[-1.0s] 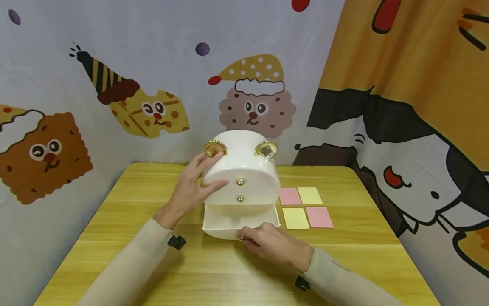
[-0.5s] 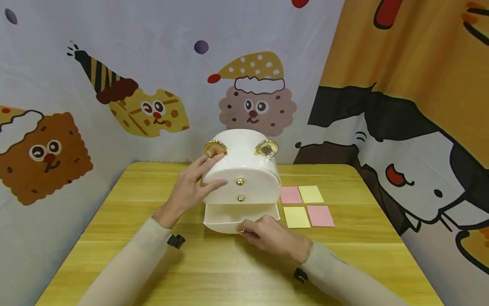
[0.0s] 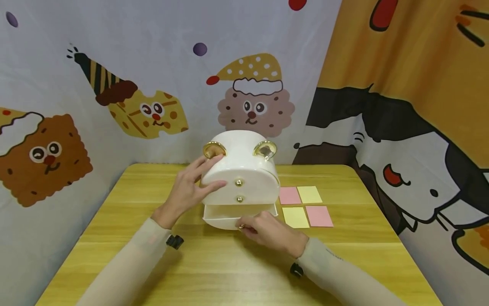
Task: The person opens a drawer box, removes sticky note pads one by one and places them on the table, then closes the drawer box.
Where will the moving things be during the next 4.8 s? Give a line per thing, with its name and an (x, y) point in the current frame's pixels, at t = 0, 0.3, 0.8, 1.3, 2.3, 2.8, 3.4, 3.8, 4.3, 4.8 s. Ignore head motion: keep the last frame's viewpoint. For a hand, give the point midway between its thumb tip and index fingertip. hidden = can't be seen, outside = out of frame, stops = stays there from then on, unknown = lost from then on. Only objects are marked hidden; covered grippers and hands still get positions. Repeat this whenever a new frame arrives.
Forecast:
white drawer with gold knob: (235, 223) (234, 219) (235, 217) (235, 216) (235, 213) (235, 212) stops
left hand: (223, 172) (222, 171) (222, 169) (224, 174) (223, 174) (223, 173) (225, 169) (227, 169) (234, 167) (233, 168)
right hand: (241, 231) (240, 227) (241, 224) (240, 225) (239, 221) (241, 219) (240, 219) (241, 218) stops

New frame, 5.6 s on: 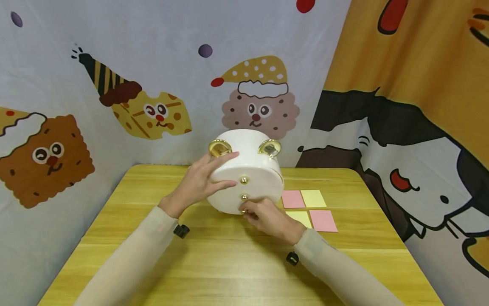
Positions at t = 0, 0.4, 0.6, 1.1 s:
right hand: (244, 215) (246, 216) (246, 217) (254, 222)

